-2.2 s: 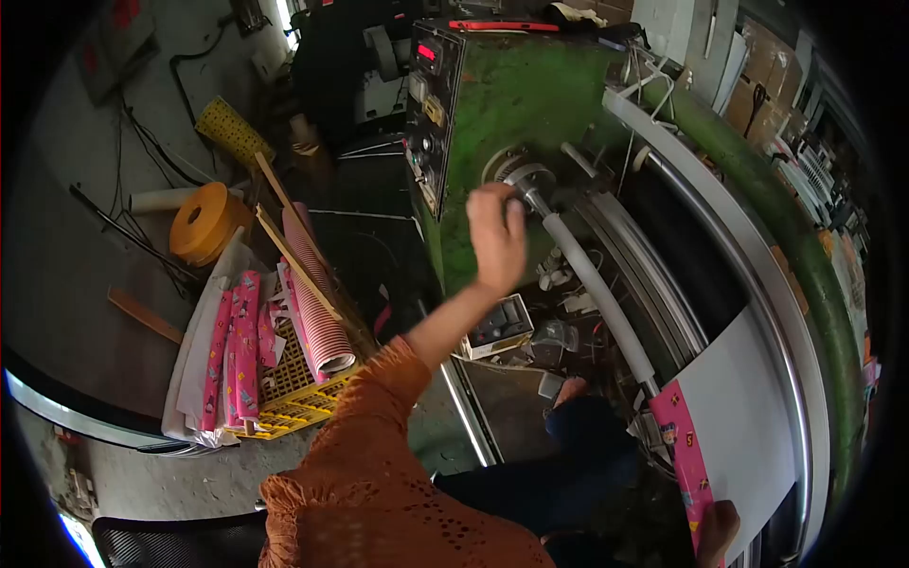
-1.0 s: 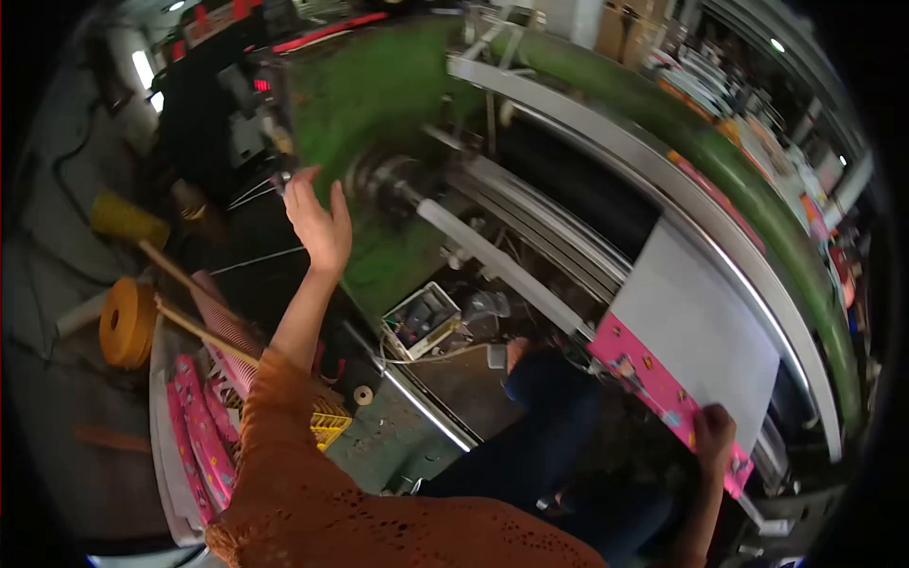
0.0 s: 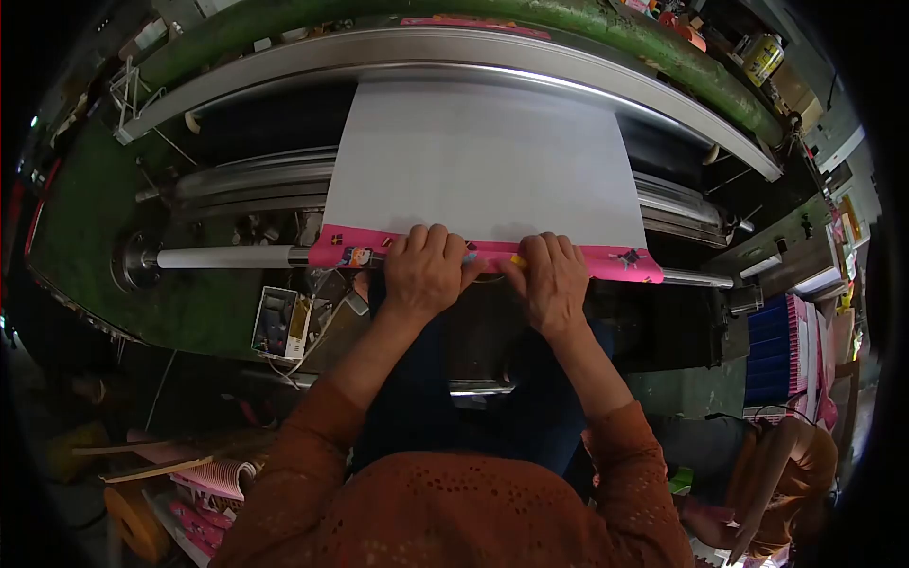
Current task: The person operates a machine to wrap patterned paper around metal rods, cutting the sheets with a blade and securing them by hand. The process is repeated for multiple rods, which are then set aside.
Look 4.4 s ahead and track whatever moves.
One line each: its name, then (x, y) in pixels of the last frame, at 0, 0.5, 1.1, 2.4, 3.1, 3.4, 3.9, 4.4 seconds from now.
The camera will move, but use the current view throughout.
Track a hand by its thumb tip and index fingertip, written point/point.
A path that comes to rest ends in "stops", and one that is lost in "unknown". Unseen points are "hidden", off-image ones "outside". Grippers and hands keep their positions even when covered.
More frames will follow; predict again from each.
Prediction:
small flat metal blade: hidden hidden hidden hidden hidden hidden (564, 156) (341, 182)
pink patterned wrapping paper roll: (490, 258) (494, 259) (521, 262) (440, 259) (440, 259) (440, 259) (440, 259) (428, 260)
left hand: (484, 260)/(450, 256) (475, 237)/(454, 237) (502, 220)/(490, 178) (292, 352)/(292, 353) (292, 332)/(287, 329) (294, 331)/(289, 328) (306, 337)/(304, 326) (420, 284)/(405, 246)
right hand: (502, 267)/(527, 259) (508, 252)/(534, 250) (555, 232)/(567, 199) (677, 106)/(679, 79) (624, 133)/(625, 106) (628, 140)/(630, 116) (567, 177)/(570, 182) (361, 180)/(361, 175)

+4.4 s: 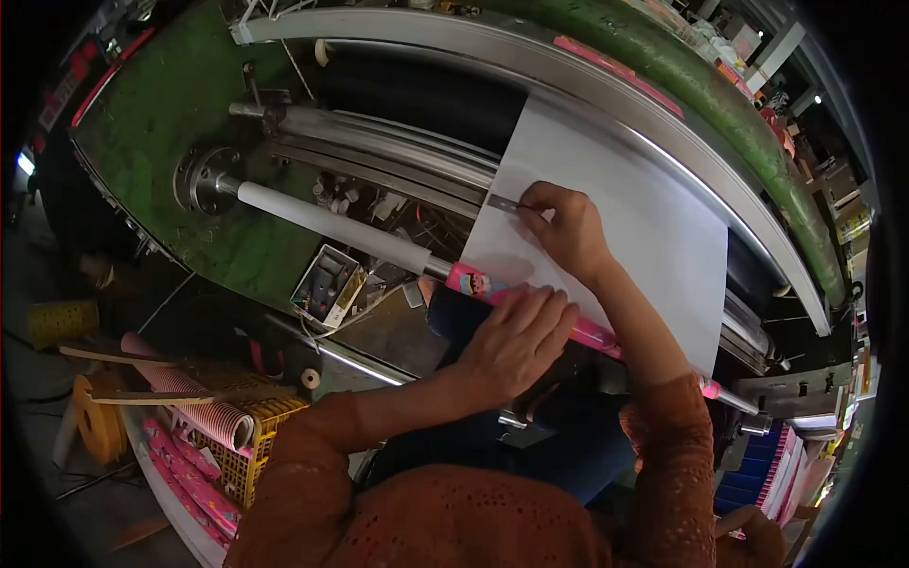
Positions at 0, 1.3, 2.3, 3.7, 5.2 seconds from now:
small flat metal blade: (504, 204) (736, 370) (801, 289) hidden hidden
pink patterned wrapping paper roll: (582, 332) (652, 363) (802, 471) (802, 471) hidden
left hand: (560, 347)/(566, 310) (526, 319)/(549, 301) (665, 441)/(673, 433) (493, 325)/(495, 319) (637, 292)/(630, 270)
right hand: (528, 213)/(528, 207) (741, 385)/(748, 383) (808, 319)/(806, 321) (714, 397)/(721, 397) (662, 315)/(680, 290)

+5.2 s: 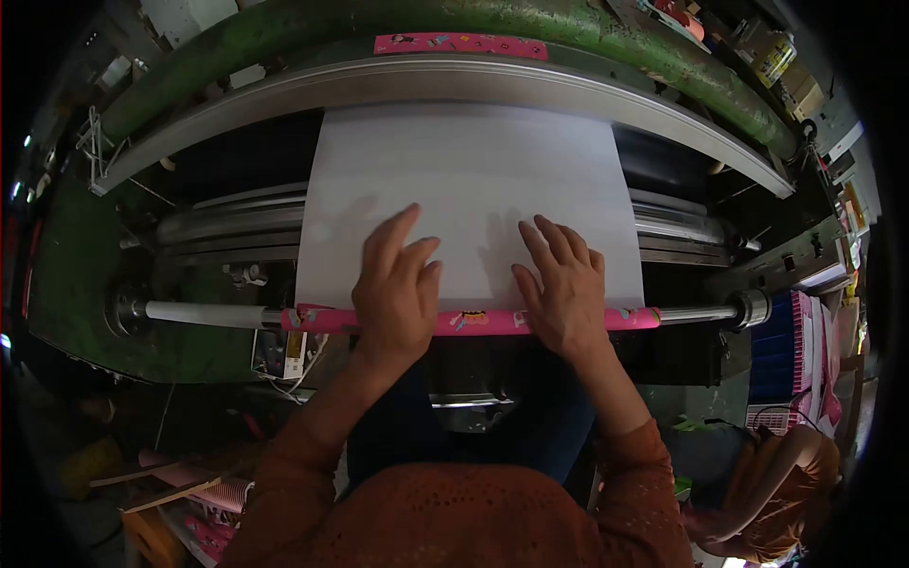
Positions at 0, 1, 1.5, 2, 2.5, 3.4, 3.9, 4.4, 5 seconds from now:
small flat metal blade: hidden (619, 9) (615, 12) (504, 381) (461, 349) (367, 275) (303, 240) (470, 238) (650, 325)
pink patterned wrapping paper roll: (472, 322) (473, 312) (475, 300) (475, 300) (475, 300) (475, 300) (439, 319) (466, 326) (619, 323)
left hand: (443, 267)/(430, 245) (481, 403)/(492, 385) (425, 383)/(418, 358) (492, 386)/(495, 379) (444, 366)/(435, 353) (462, 385)/(456, 378) (378, 338)/(358, 314) (364, 333)/(358, 309) (525, 325)/(528, 313)
right hand: (521, 268)/(531, 230) (530, 278)/(551, 231) (619, 16)/(616, 31) (511, 398)/(516, 401) (554, 385)/(556, 381) (399, 280)/(399, 272) (321, 238)/(323, 233) (492, 244)/(488, 238) (652, 336)/(659, 333)

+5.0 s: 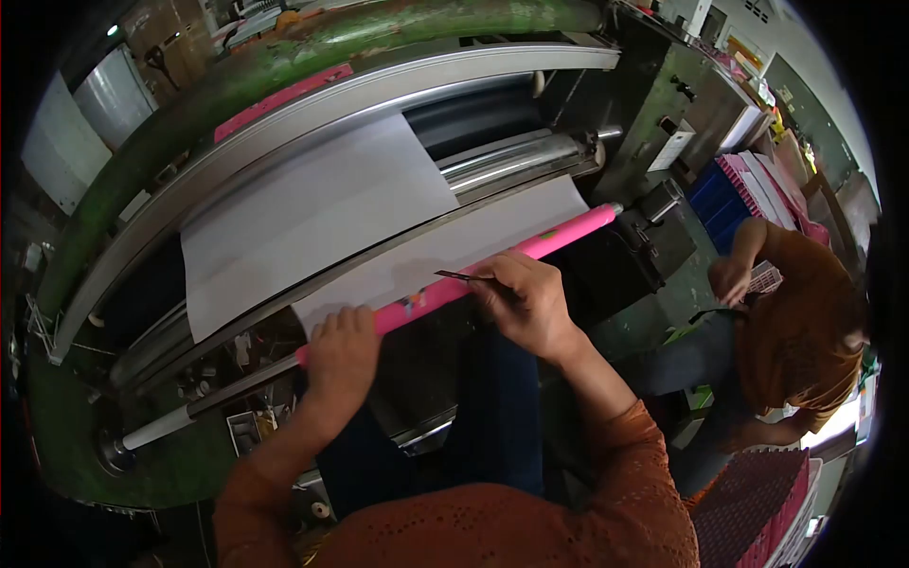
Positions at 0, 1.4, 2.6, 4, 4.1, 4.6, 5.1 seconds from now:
small flat metal blade: (457, 275) hidden hidden hidden hidden hidden (259, 45)
pink patterned wrapping paper roll: (454, 288) (680, 468) hidden hidden hidden hidden hidden
pink patterned wrapping paper roll: hidden (362, 315) (340, 322) (366, 347) (369, 343) (372, 334) (358, 334)
left hand: (373, 334)/(364, 322) (233, 371)/(236, 357) (304, 387)/(284, 366) (329, 360)/(296, 325) (315, 325)/(284, 293) (321, 301)/(284, 263) (356, 402)/(335, 381)
right hand: (480, 285)/(482, 278) (385, 367)/(390, 373) (414, 259)/(414, 253) (319, 254)/(309, 226) (318, 240)/(306, 208) (334, 241)/(330, 194) (297, 127)/(312, 121)

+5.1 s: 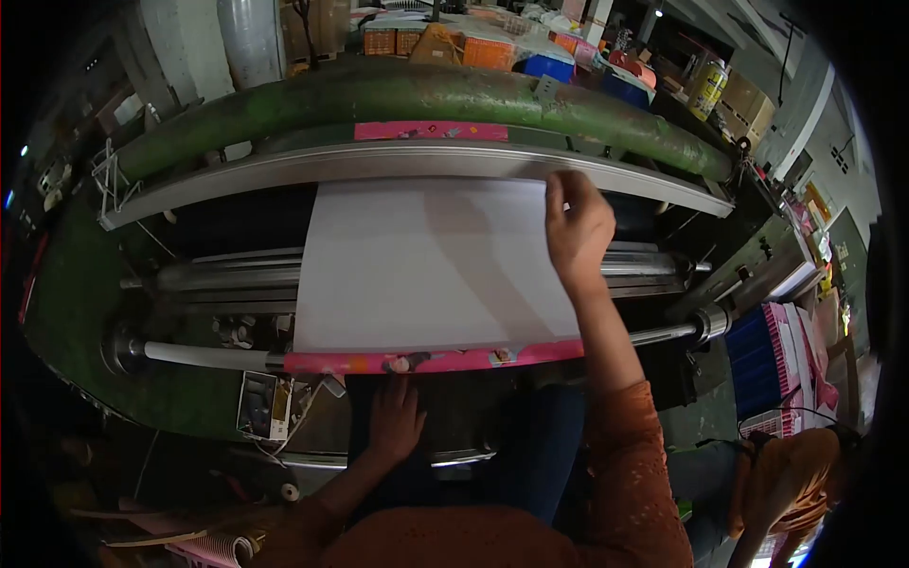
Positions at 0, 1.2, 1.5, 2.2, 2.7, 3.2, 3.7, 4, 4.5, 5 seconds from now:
small flat metal blade: (545, 91) hidden hidden (330, 311) (294, 297) (448, 322) (620, 342) (674, 374) (648, 229) hidden
pink patterned wrapping paper roll: (447, 361) (447, 361) (447, 361) (447, 361) (404, 364) (466, 360) (578, 349) (701, 330) (714, 515) (714, 515)
left hand: (430, 414)/(419, 389) (428, 410)/(419, 398) (432, 413)/(423, 403) (438, 423)/(434, 419) (371, 377)/(357, 358) (361, 378)/(357, 352) (462, 371)/(469, 349) (646, 337)/(644, 335) (547, 409)/(550, 394) (373, 353)/(375, 346)
right hand: (548, 178)/(556, 179) (524, 426)/(525, 422) (523, 426)/(524, 423) (364, 311)/(364, 308) (315, 292)/(316, 289) (542, 293)/(541, 290) (618, 354)/(625, 349) (669, 388)/(673, 386) (647, 246)/(642, 252) (477, 410)/(474, 411)

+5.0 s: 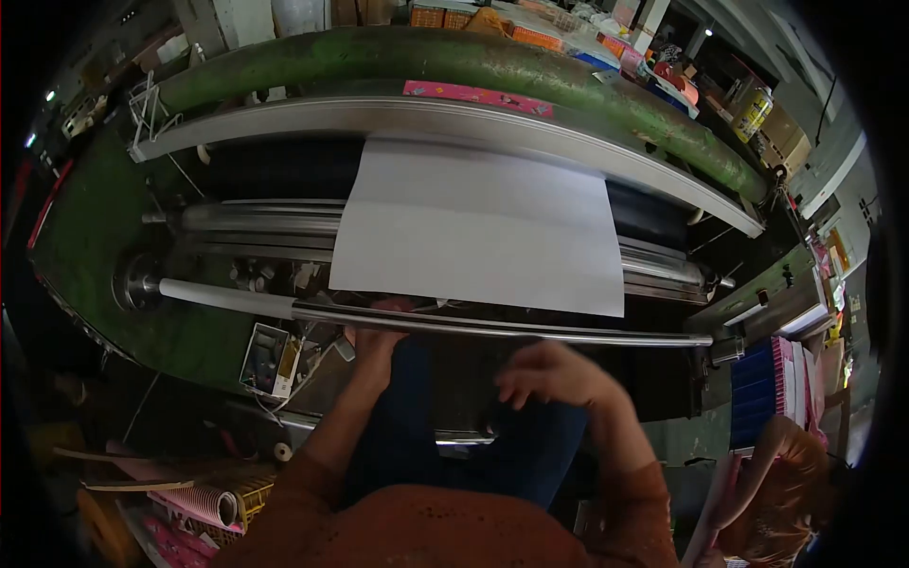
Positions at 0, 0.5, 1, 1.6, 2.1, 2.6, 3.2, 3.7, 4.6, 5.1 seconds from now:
small flat metal blade: hidden hidden hidden hidden hidden hidden (611, 76) (611, 76) (515, 399) hidden
pink patterned wrapping paper roll: (476, 294) (480, 342) (476, 349) (476, 317) (482, 323) (493, 330) (502, 331) (483, 327) stops
left hand: (403, 314)/(404, 308) (367, 330)/(372, 331) (350, 349)/(359, 347) (473, 336)/(462, 312) (478, 320)/(451, 311) (490, 313)/(480, 274) (521, 292)/(508, 247) (428, 383)/(422, 356) (488, 397)/(494, 382) (447, 390)/(439, 378)
right hand: (507, 382)/(502, 384) (615, 352)/(611, 359) (617, 361)/(622, 359) (534, 329)/(550, 313) (520, 320)/(540, 319) (530, 263)/(542, 230) (543, 276)/(570, 238) (607, 153)/(613, 167) (507, 409)/(509, 405) (533, 416)/(536, 411)

